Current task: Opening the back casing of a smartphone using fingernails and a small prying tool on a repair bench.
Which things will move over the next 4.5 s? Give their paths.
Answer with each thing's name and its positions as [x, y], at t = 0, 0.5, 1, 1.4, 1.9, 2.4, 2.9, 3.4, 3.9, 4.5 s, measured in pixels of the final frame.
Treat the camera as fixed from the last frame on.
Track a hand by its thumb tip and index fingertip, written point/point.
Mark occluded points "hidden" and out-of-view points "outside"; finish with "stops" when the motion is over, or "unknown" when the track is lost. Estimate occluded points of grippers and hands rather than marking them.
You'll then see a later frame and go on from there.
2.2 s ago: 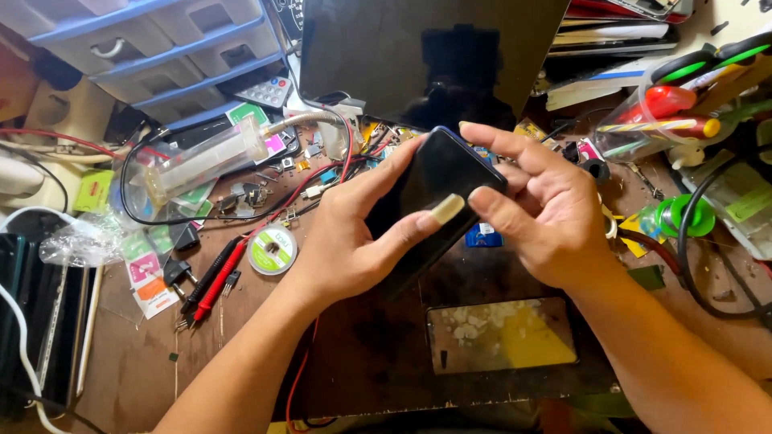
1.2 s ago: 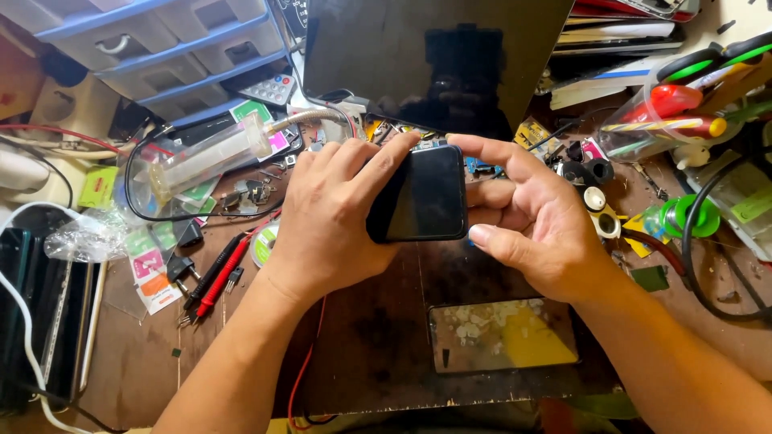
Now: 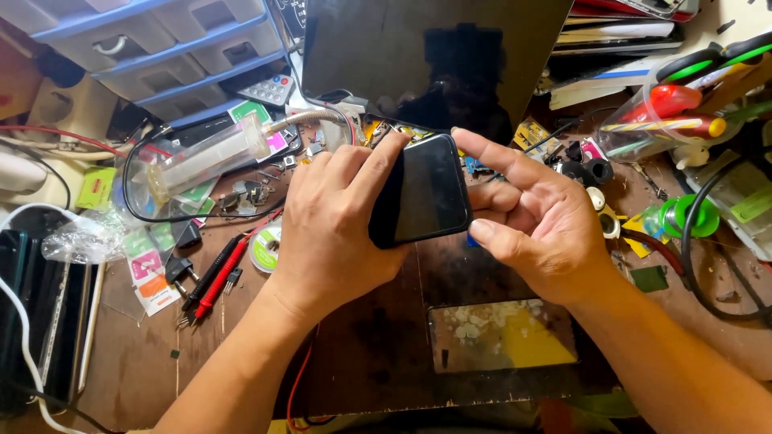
black smartphone with blue frame: [410, 193] [413, 187] [416, 188] [416, 189] [416, 190] [413, 196] [412, 201] [412, 210] [406, 197] [409, 209]
left hand: [401, 220]/[401, 136] [420, 221]/[391, 133] [411, 217]/[395, 133] [403, 222]/[394, 136] [409, 214]/[399, 134] [401, 217]/[410, 137] [401, 216]/[410, 146] [407, 225]/[417, 153] [396, 219]/[404, 144] [400, 224]/[411, 155]
right hand: [474, 224]/[459, 136] [468, 206]/[459, 151] [475, 210]/[469, 166] [475, 215]/[471, 173] [479, 219]/[477, 178] [475, 237]/[466, 133] [466, 238]/[455, 153] [467, 230]/[447, 160] [464, 229]/[451, 158] [462, 242]/[441, 180]

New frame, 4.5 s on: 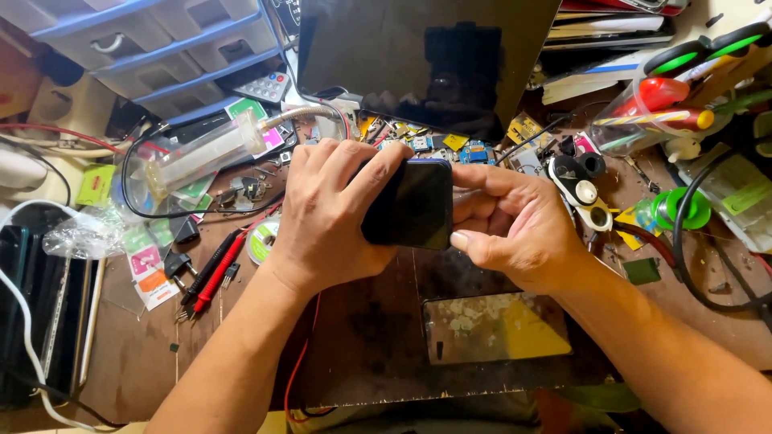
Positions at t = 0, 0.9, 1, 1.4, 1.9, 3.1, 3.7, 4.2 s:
black smartphone with blue frame: [402, 205] [409, 213] [409, 206] [411, 194] [416, 198] [417, 201] [418, 211] [416, 219]
left hand: [393, 220]/[403, 151] [392, 227]/[414, 160] [394, 222]/[411, 156] [448, 234]/[391, 154] [451, 239]/[402, 163] [453, 230]/[389, 150] [450, 241]/[395, 168] [438, 250]/[402, 181]
right hand: [455, 238]/[434, 176] [464, 218]/[449, 200] [469, 208]/[441, 174] [454, 213]/[451, 156] [473, 193]/[460, 155] [482, 208]/[472, 179] [474, 222]/[466, 197] [467, 243]/[447, 188]

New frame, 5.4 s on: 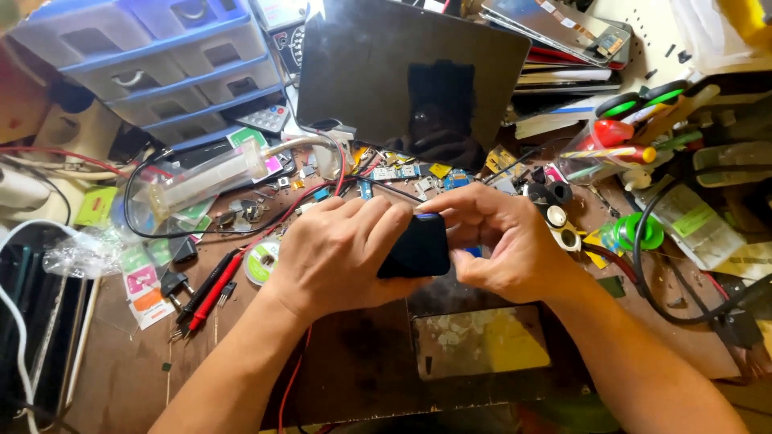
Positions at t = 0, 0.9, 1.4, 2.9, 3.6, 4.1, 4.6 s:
black smartphone with blue frame: [410, 247] [420, 263] [430, 275] [342, 196] [349, 204] [365, 213] [370, 212]
left hand: [434, 267]/[399, 221] [443, 283]/[408, 235] [443, 281]/[416, 243] [361, 183]/[266, 132] [393, 201]/[293, 133] [403, 212]/[323, 139] [403, 210]/[330, 141]
right hand: [453, 257]/[424, 214] [460, 241]/[445, 229] [466, 255]/[450, 250] [431, 260]/[430, 245] [417, 276]/[422, 229] [418, 273]/[416, 225] [420, 272]/[408, 236]

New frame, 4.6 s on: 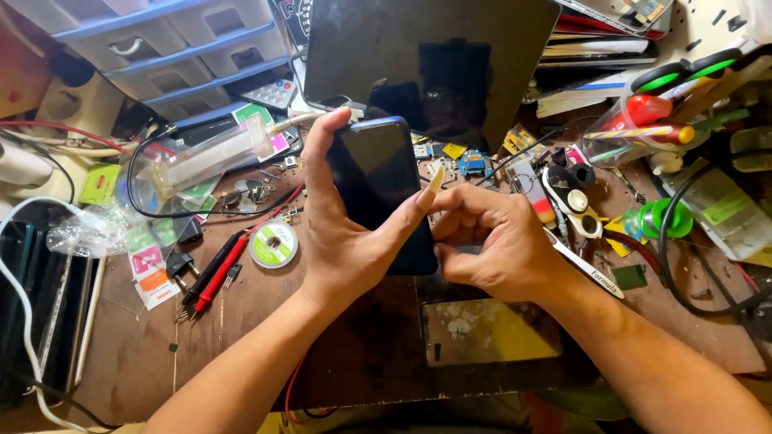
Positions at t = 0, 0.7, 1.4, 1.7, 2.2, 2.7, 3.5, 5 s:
black smartphone with blue frame: [382, 193] [389, 202] [398, 204] [398, 204] [399, 210] [406, 219] [408, 227] [412, 232]
left hand: [419, 191]/[341, 115] [427, 196]/[359, 126] [437, 201]/[366, 129] [442, 200]/[373, 130] [400, 190]/[383, 131] [402, 194]/[392, 140] [400, 197]/[401, 145] [419, 198]/[410, 149]
right hand: [434, 256]/[421, 219] [440, 245]/[437, 233] [434, 252]/[438, 238] [448, 237]/[444, 235] [444, 242]/[425, 187] [449, 237]/[435, 207] [445, 238]/[437, 155] [465, 190]/[453, 138]

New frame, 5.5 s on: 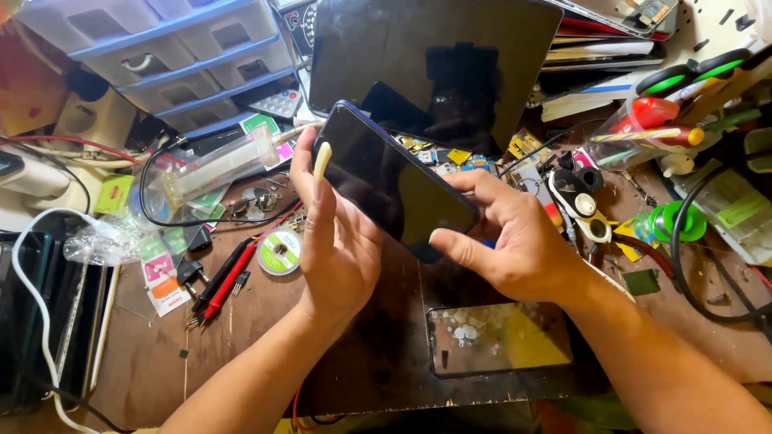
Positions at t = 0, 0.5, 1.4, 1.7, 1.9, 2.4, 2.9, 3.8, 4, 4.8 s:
black smartphone with blue frame: [392, 181] [457, 202] [424, 202] [430, 214] [427, 218] [426, 226] [421, 223] [416, 205] [417, 200] [417, 198]
left hand: [323, 186]/[312, 123] [475, 265]/[437, 153] [449, 241]/[425, 151] [428, 247]/[436, 161] [428, 246]/[438, 166] [449, 258]/[440, 175] [453, 254]/[432, 179] [455, 239]/[402, 155] [453, 233]/[398, 155] [445, 232]/[395, 159]
right hand: [437, 238]/[432, 187] [509, 185]/[489, 172] [488, 209]/[462, 166] [485, 216]/[460, 190] [483, 227]/[460, 200] [476, 238]/[458, 213] [473, 248]/[452, 209] [469, 234]/[447, 195] [472, 225]/[452, 190] [461, 223]/[453, 175]

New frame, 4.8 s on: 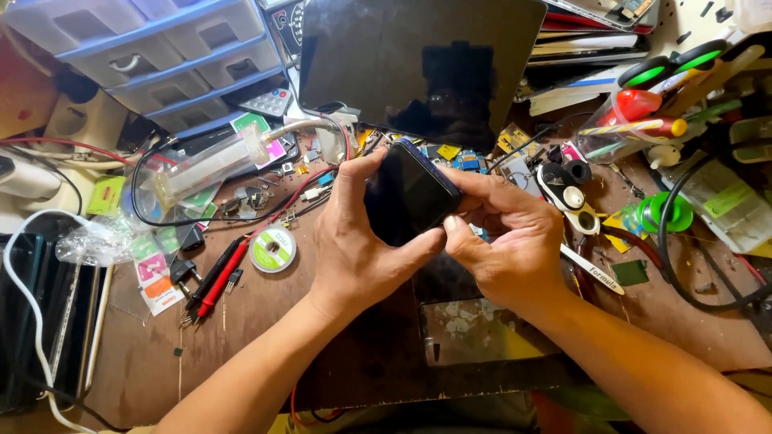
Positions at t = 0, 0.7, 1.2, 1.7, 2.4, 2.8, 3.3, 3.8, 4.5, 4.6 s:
black smartphone with blue frame: [407, 195] [406, 199] [407, 195] [409, 206] [417, 246] [418, 247] [424, 247] [429, 250] [413, 215] [410, 205]
left hand: [435, 229]/[384, 157] [439, 233]/[381, 164] [446, 232]/[379, 156] [451, 243]/[382, 159] [447, 272]/[418, 199] [446, 273]/[424, 202] [439, 278]/[426, 209] [443, 281]/[432, 211] [450, 247]/[415, 168] [444, 242]/[405, 161]
right hand: [451, 220]/[442, 172] [457, 220]/[447, 176] [463, 212]/[453, 175] [463, 219]/[459, 196] [465, 214]/[449, 182] [462, 222]/[444, 206] [471, 224]/[453, 214] [469, 227]/[457, 219] [467, 222]/[442, 170] [463, 231]/[436, 166]

